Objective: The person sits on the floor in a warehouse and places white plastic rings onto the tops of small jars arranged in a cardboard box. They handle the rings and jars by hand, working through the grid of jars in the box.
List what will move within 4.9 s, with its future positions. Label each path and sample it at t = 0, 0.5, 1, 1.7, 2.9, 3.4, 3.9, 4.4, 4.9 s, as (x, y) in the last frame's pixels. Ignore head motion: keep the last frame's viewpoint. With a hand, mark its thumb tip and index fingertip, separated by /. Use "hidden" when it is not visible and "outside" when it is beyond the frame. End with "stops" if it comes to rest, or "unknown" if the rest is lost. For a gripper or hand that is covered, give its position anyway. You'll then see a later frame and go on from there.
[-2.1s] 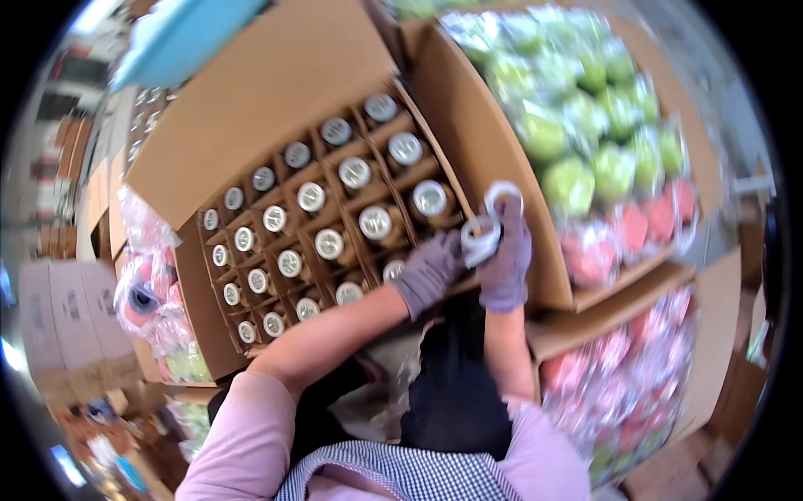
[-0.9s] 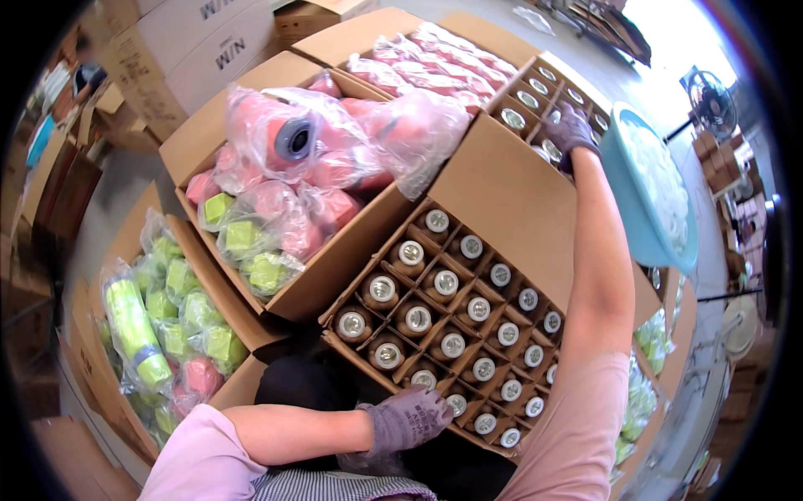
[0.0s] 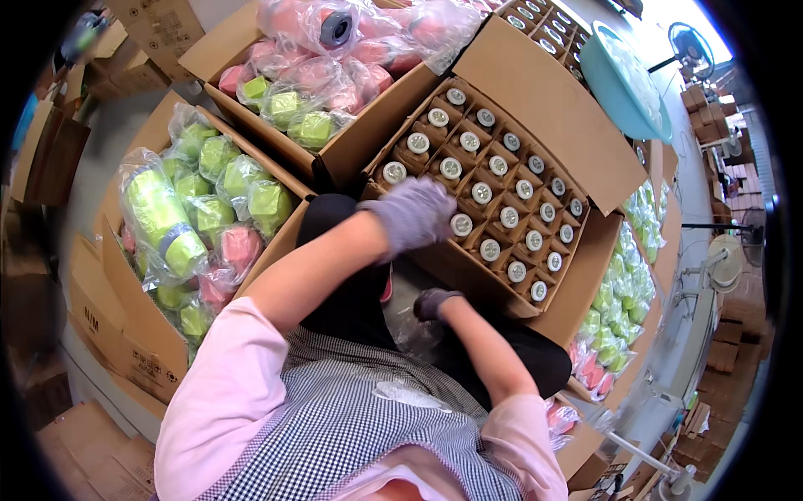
crumpled clear plastic bag: (412, 321) (400, 325) (432, 179) (381, 170) (375, 150) (382, 130) (370, 132) (357, 133) (415, 149)
left hand: (446, 233)/(442, 208) (307, 224)/(319, 214) (329, 225)/(336, 215) (392, 174)/(390, 160) (267, 224)/(260, 209) (399, 155)/(380, 140) (376, 147)/(369, 155) (328, 121)/(316, 134) (335, 65)/(323, 69)
right hand: (422, 319)/(420, 314) (413, 320)/(407, 310) (449, 146)/(454, 131) (383, 144)/(388, 121) (411, 143)/(417, 128) (456, 217)/(465, 192) (445, 228)/(448, 211) (456, 225)/(460, 217) (510, 417)/(506, 414)

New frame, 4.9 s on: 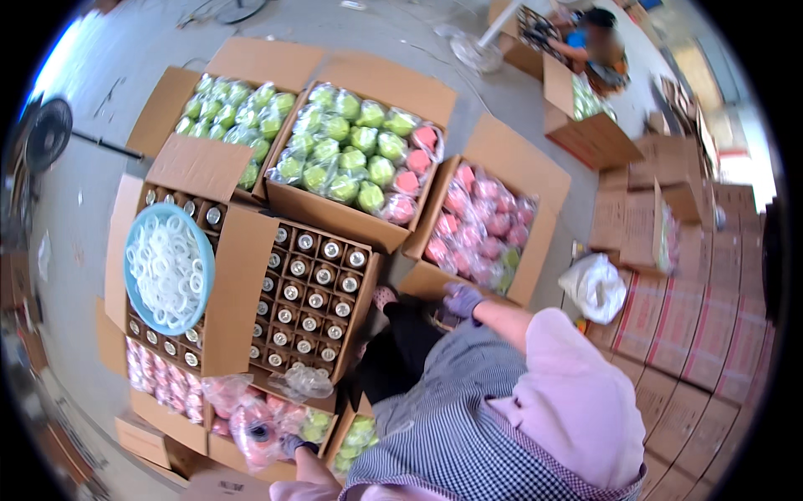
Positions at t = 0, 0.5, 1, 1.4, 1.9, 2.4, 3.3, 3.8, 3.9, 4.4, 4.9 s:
left hand: (288, 430)/(290, 432) (288, 340)/(294, 340) (322, 310)/(322, 318) (324, 335)/(321, 327) (431, 344)/(429, 333) (514, 284)/(513, 285) (531, 292)/(528, 295) (566, 216)/(565, 220) (556, 228)/(560, 232) (595, 213)/(594, 215) (489, 79)/(493, 87)
right hand: (446, 302)/(446, 291) (508, 392)/(511, 389) (484, 423)/(487, 421) (501, 400)/(498, 395) (551, 400)/(548, 397) (541, 392)/(540, 389) (625, 246)/(622, 239) (623, 192)/(618, 193) (620, 174)/(614, 173) (605, 95)/(598, 91) (562, 77)/(555, 76)

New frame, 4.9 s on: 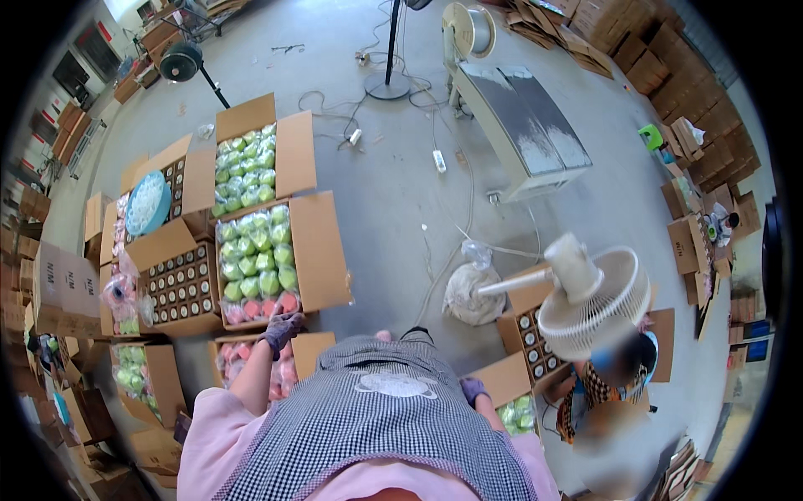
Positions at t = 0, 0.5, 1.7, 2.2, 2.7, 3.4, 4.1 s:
left hand: (299, 314)/(302, 322) (292, 269)/(289, 272) (280, 92)/(282, 97) (257, 73)/(256, 77) (201, 60)/(202, 66) (161, 76)/(163, 77) (138, 92)/(140, 93)
right hand: (460, 393)/(461, 384) (462, 225)/(467, 227) (340, 30)/(342, 32) (266, 25)/(268, 28) (271, 27)/(276, 29) (199, 47)/(203, 48) (142, 61)/(142, 63)

